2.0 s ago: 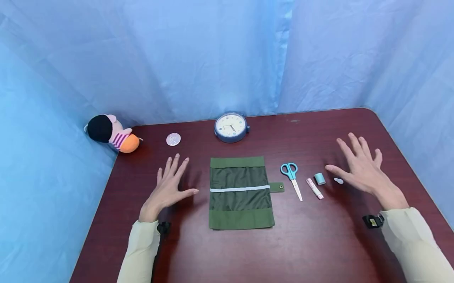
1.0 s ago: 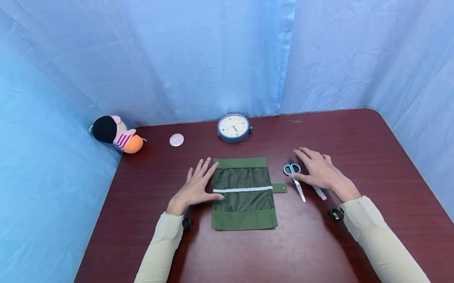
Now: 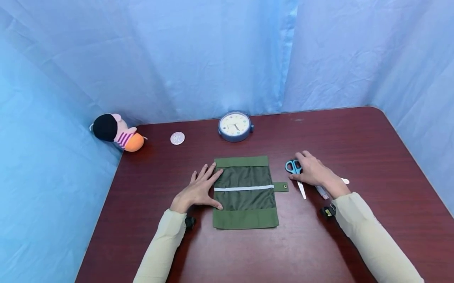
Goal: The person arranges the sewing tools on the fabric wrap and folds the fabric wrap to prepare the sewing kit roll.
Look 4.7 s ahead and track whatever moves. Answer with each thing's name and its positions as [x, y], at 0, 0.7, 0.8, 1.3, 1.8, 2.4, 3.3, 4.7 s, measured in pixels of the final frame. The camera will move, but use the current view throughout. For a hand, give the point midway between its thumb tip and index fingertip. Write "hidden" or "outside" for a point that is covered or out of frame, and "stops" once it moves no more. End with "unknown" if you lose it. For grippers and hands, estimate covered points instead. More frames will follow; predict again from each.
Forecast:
scissors with light blue handles: [297, 175] [295, 167] [295, 164] [280, 160] [265, 160] [249, 163] [235, 165] [232, 183]
right hand: [294, 166] [294, 155] [294, 152] [283, 147] [268, 147] [253, 150] [238, 153] [235, 169]

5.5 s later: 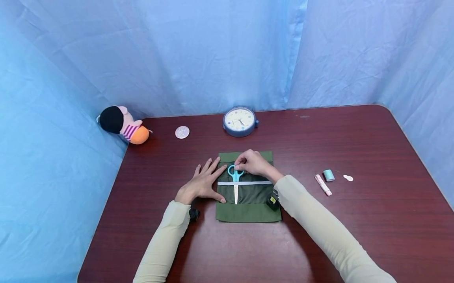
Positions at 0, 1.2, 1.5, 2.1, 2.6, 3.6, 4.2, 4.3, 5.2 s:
right hand: [238, 167] [237, 172] [236, 173] [237, 173] [238, 172] [281, 151] [314, 153] [318, 155] [330, 171]

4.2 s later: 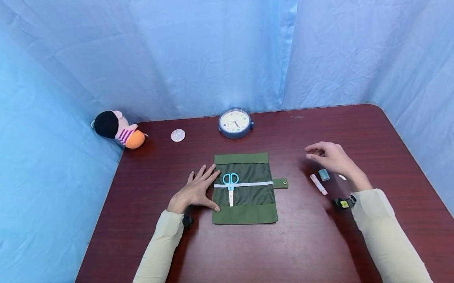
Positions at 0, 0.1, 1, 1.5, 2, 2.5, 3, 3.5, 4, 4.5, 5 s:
light blue thread spool: [324, 175] [324, 175] [323, 175] [323, 175] [319, 165] [289, 162] [269, 165] [255, 169] [249, 172] [247, 174] [245, 175]
left hand: [224, 188] [224, 188] [234, 182] [238, 182] [238, 182] unknown
right hand: [309, 153] [313, 155] [325, 170] [326, 174] [322, 167] [293, 162] [272, 165] [258, 169] [252, 174] stops

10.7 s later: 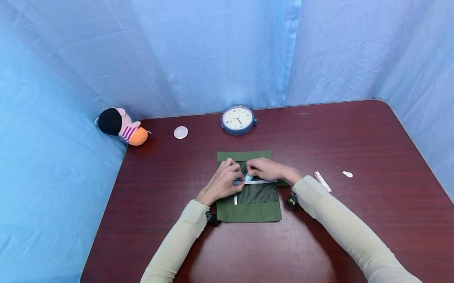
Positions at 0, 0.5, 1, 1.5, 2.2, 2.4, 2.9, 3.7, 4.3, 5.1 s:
right hand: [253, 173] [250, 173] [250, 173] [248, 177] [250, 179] [249, 175] [249, 174] [251, 183] stops

